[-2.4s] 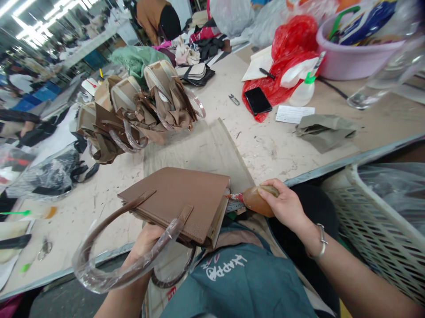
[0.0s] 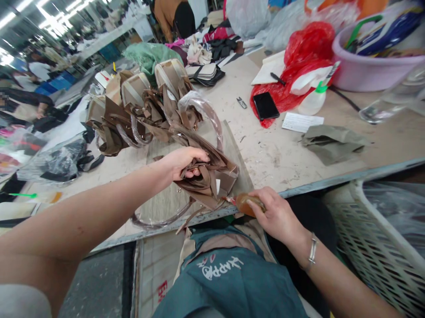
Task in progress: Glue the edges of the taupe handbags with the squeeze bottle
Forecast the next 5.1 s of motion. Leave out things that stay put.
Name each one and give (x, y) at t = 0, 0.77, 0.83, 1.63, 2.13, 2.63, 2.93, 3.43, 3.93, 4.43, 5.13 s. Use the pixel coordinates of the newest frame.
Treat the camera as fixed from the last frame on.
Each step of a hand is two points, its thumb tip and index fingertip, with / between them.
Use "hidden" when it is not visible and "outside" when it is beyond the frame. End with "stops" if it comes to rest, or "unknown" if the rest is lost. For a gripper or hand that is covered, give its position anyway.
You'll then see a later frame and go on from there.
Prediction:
taupe handbag with plastic-wrapped handles: (206, 172) (213, 168) (213, 168) (213, 168) (214, 167) (216, 166) (215, 166) (217, 165) (218, 163) stops
amber glue squeeze bottle: (248, 204) (250, 203) (251, 204) (253, 203) (257, 201) (258, 195) (252, 202) (260, 193) (260, 192) (261, 183) (260, 180)
left hand: (208, 161)/(208, 161) (215, 154)/(214, 153) (214, 154)/(214, 154) (215, 153)/(213, 154) (216, 151)/(214, 152) (217, 150)/(215, 152) (218, 149)/(217, 151) (219, 148)/(216, 149) (221, 144)/(218, 145) (224, 141)/(220, 141) (224, 139)/(222, 141)
right hand: (252, 202)/(248, 199) (257, 212)/(251, 206) (258, 212)/(252, 205) (257, 208)/(257, 203) (262, 195)/(263, 193) (263, 193)/(264, 190) (257, 198)/(258, 195) (264, 189)/(265, 187) (264, 190)/(264, 187) (266, 186)/(263, 182) (267, 186)/(262, 182)

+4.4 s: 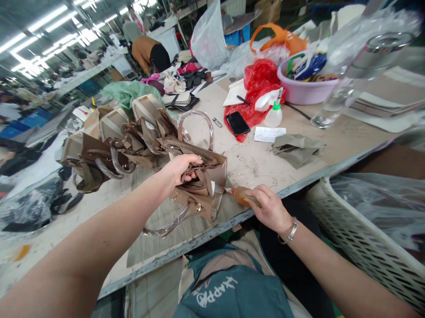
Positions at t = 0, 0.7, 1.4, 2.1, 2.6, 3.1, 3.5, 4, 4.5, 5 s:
amber glue squeeze bottle: (244, 196) (242, 194) (242, 194) (247, 190) (250, 190) (248, 186) (255, 177) (257, 169) (257, 167) (260, 167)
right hand: (249, 199)/(245, 195) (249, 199)/(244, 196) (251, 199)/(244, 199) (252, 191)/(251, 189) (254, 192)/(253, 191) (254, 190)/(251, 188) (260, 182)/(259, 177) (264, 174)/(265, 168) (264, 173)/(265, 168) (265, 171)/(269, 167)

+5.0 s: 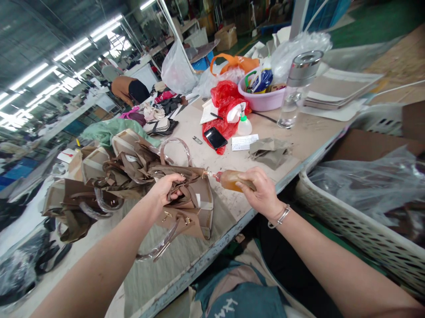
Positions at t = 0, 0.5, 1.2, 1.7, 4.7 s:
taupe handbag with plastic-wrapped handles: (187, 201) (187, 201) (186, 202) (186, 201) (181, 243)
amber glue squeeze bottle: (233, 180) (235, 182) (238, 187) (234, 193) (247, 172)
left hand: (184, 180)/(183, 181) (184, 179)/(184, 181) (184, 180)/(183, 181) (185, 180)/(183, 181) (185, 288)/(195, 260)
right hand: (240, 183)/(240, 179) (240, 183)/(241, 179) (242, 185)/(243, 182) (239, 192)/(239, 189) (252, 190)/(264, 172)

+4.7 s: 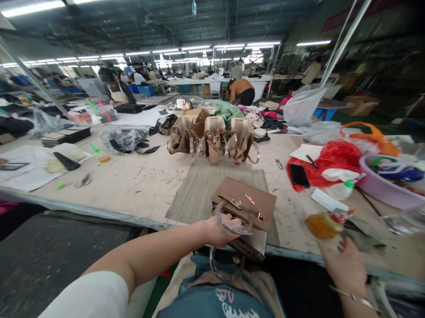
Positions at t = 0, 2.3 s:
left hand: (227, 240)/(244, 233) (253, 247)/(255, 250)
right hand: (319, 239)/(340, 239) (257, 255)/(256, 250)

